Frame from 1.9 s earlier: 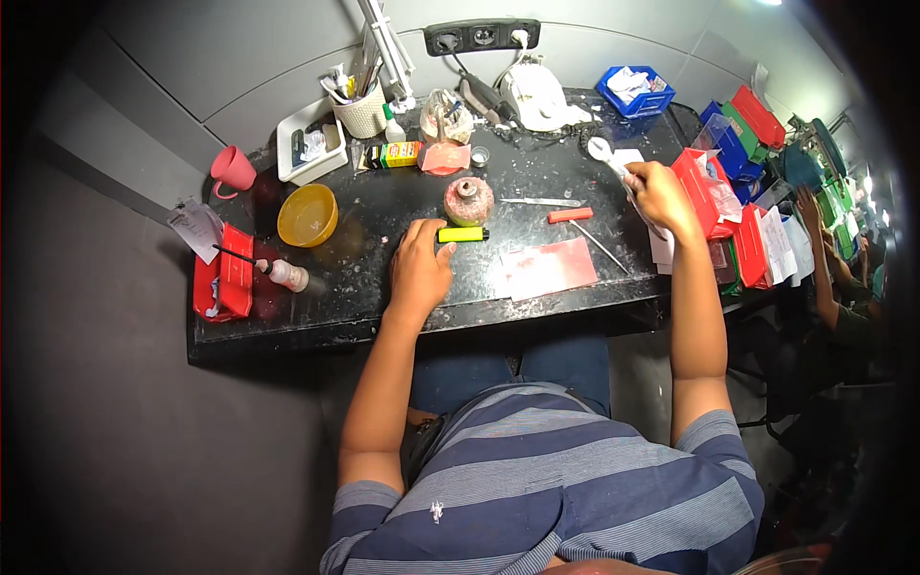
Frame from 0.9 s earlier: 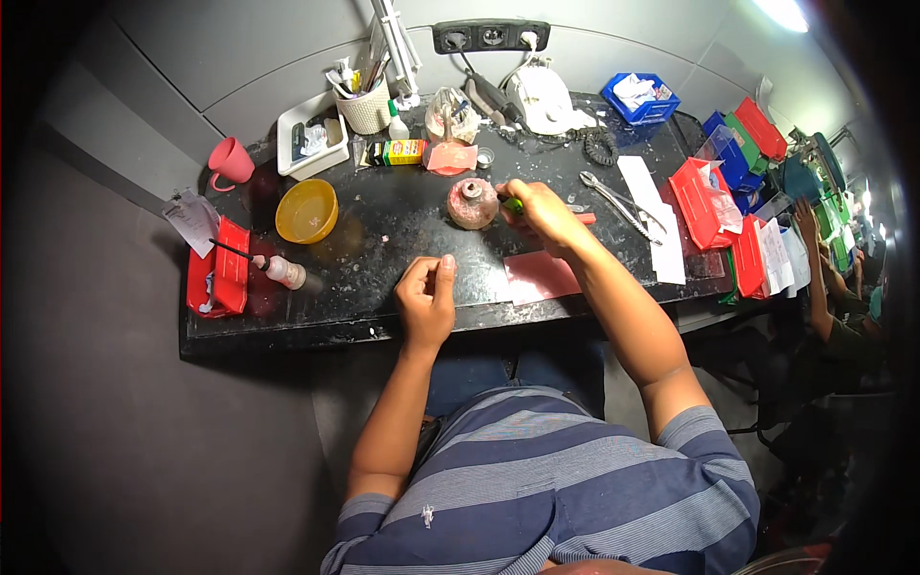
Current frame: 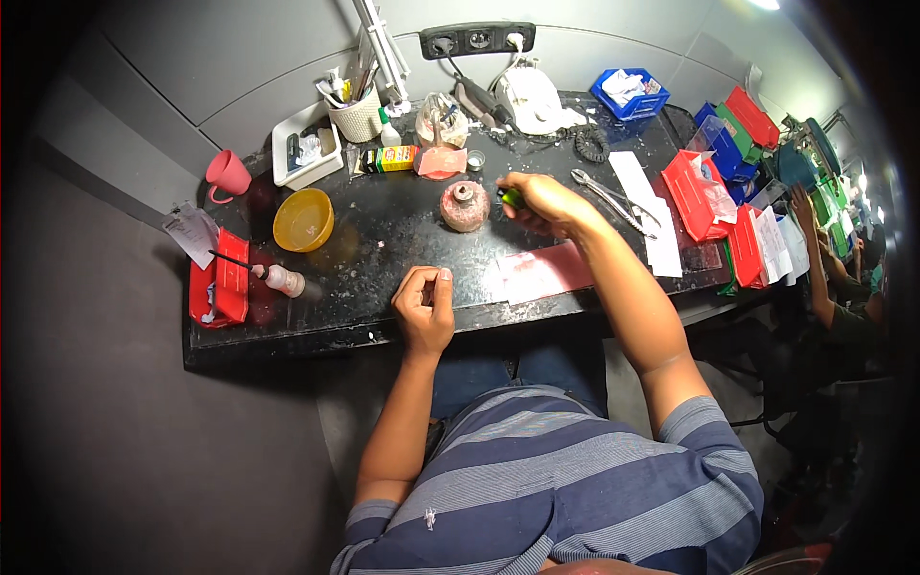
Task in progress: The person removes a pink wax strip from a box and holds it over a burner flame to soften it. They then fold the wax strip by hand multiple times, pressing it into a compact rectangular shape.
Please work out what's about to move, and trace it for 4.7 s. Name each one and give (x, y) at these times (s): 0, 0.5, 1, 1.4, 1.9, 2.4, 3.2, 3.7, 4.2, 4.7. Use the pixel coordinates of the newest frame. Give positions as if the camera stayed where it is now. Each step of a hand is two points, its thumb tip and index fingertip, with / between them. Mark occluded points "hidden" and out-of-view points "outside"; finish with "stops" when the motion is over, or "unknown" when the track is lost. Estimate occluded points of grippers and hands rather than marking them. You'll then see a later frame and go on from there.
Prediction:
yellow-green lighter: (512, 198) (487, 196) (582, 183) (595, 193) (599, 206) stops
pink wax sheet: (545, 272) (545, 272) (545, 272) (545, 272) (543, 274) (539, 258) (493, 177) (478, 189) (471, 182) (467, 191)
left hand: (442, 273)/(446, 282) (444, 272)/(444, 283) (448, 274)/(450, 284) (452, 275)/(451, 285) (457, 276)/(453, 285) (456, 276)/(453, 284) (451, 272)/(451, 280) (451, 273)/(451, 281) (453, 273)/(452, 281) (428, 249)/(431, 247)
right hand: (501, 180)/(512, 211) (482, 181)/(486, 210) (564, 188)/(579, 185) (581, 200)/(590, 184) (571, 297)/(557, 248) (566, 280)/(555, 224) (511, 195)/(520, 169) (499, 205)/(508, 175) (488, 191)/(497, 170) (490, 202)/(496, 178)

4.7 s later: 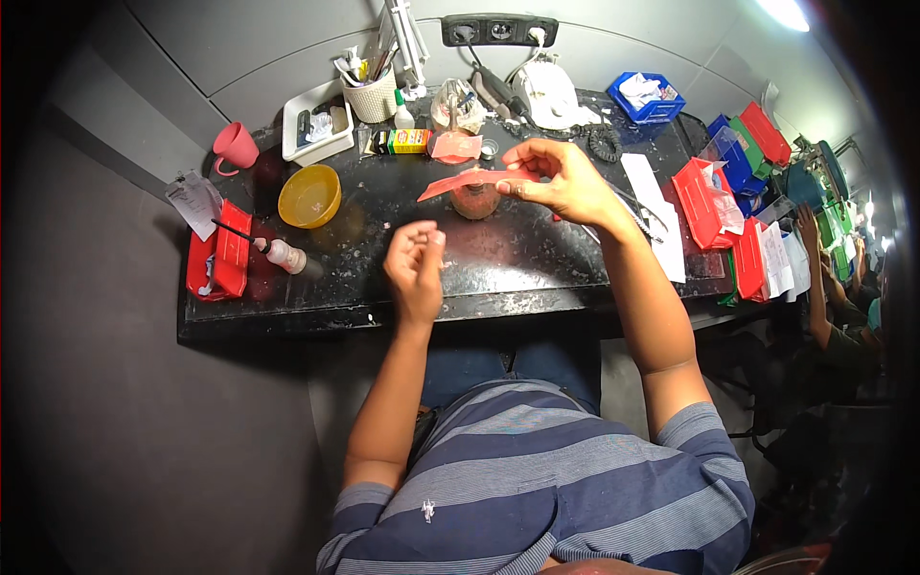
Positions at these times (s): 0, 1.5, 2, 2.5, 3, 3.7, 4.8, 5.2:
pink wax sheet: (479, 178) (462, 171) (521, 224) (489, 187) (481, 159) (468, 165) (477, 169) (449, 177)
left hand: (435, 234)/(438, 231) (413, 184)/(417, 188) (467, 240)/(467, 240) (432, 204)/(442, 194) (433, 174)/(431, 168) (415, 187)/(416, 177) (417, 188)/(418, 180) (386, 200)/(388, 191)
right hand: (502, 191)/(509, 168) (485, 188)/(493, 151) (548, 234)/(546, 205) (535, 193)/(523, 184) (526, 158)/(516, 147) (519, 159)/(511, 147) (539, 164)/(537, 155) (517, 171)/(513, 160)

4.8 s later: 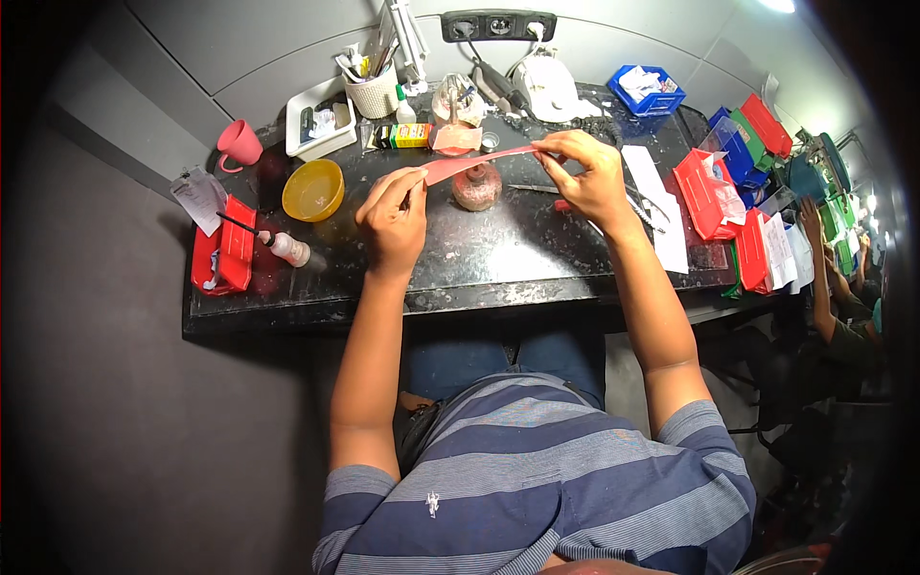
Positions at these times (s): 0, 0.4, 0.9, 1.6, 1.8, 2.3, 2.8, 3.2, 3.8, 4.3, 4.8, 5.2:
pink wax sheet: (477, 160) (450, 168) (435, 170) (476, 155) (490, 156) (509, 195) (518, 268) (523, 264) (523, 260) (526, 259) (532, 258) (531, 251)
left hand: (419, 180)/(420, 172) (388, 191)/(389, 182) (374, 194)/(377, 185) (424, 170)/(423, 161) (434, 169)/(432, 161) (445, 211)/(444, 202) (481, 276)/(477, 252) (507, 297)/(506, 282) (519, 288)/(516, 283) (528, 283)/(522, 279) (524, 274)/(525, 272) (528, 275)/(530, 267)
right hand: (539, 155)/(537, 145) (517, 162)/(513, 151) (503, 165)/(497, 153) (530, 153)/(528, 145) (544, 153)/(542, 146) (571, 184)/(573, 183) (556, 283)/(558, 260) (548, 296)/(548, 284) (541, 287)/(546, 282) (545, 284)/(550, 278) (554, 283)/(555, 273) (559, 280)/(555, 269)

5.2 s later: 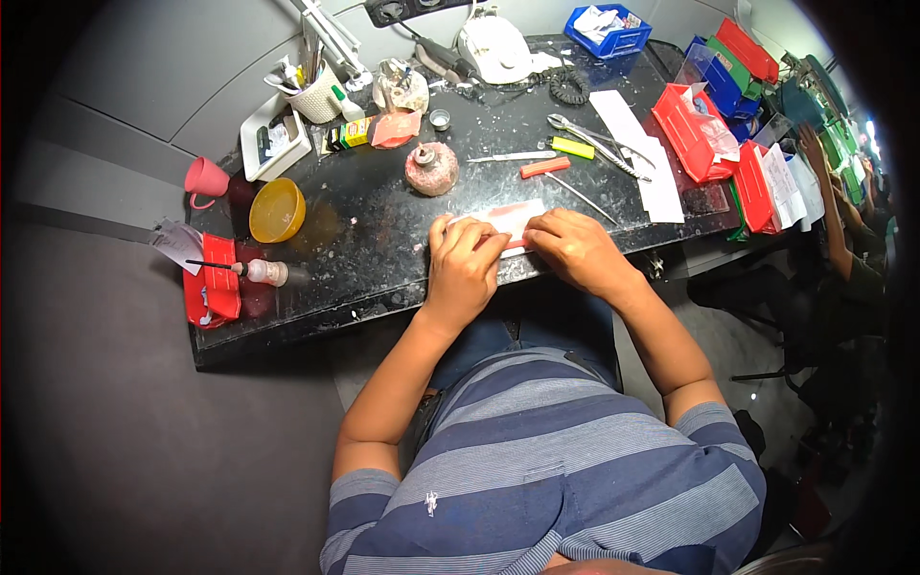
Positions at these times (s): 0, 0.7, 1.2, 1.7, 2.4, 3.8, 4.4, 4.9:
left hand: (504, 252)/(505, 243) (483, 260)/(483, 243) (467, 257)/(466, 248) (467, 250)/(469, 241) (483, 279)/(477, 247) (505, 292)/(491, 244) (521, 292)/(508, 240) (525, 287)/(508, 236)
right hand: (538, 251)/(532, 241) (530, 257)/(515, 237) (527, 256)/(516, 235) (519, 267)/(505, 237) (523, 277)/(501, 240) (552, 254)/(522, 235) (551, 263)/(538, 234) (536, 270)/(529, 236)

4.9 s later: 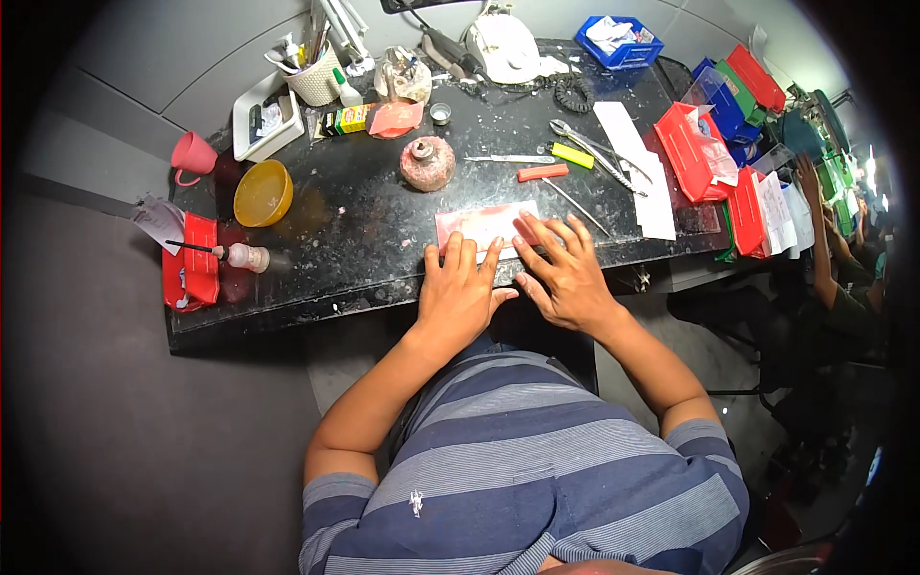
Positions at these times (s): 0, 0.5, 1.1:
pink wax sheet: (487, 227) (488, 229) (466, 232)
left hand: (512, 292)/(499, 239) (496, 277)/(486, 232) (462, 251)/(454, 242)
right hand: (525, 276)/(520, 241) (532, 259)/(533, 222) (476, 248)/(483, 234)

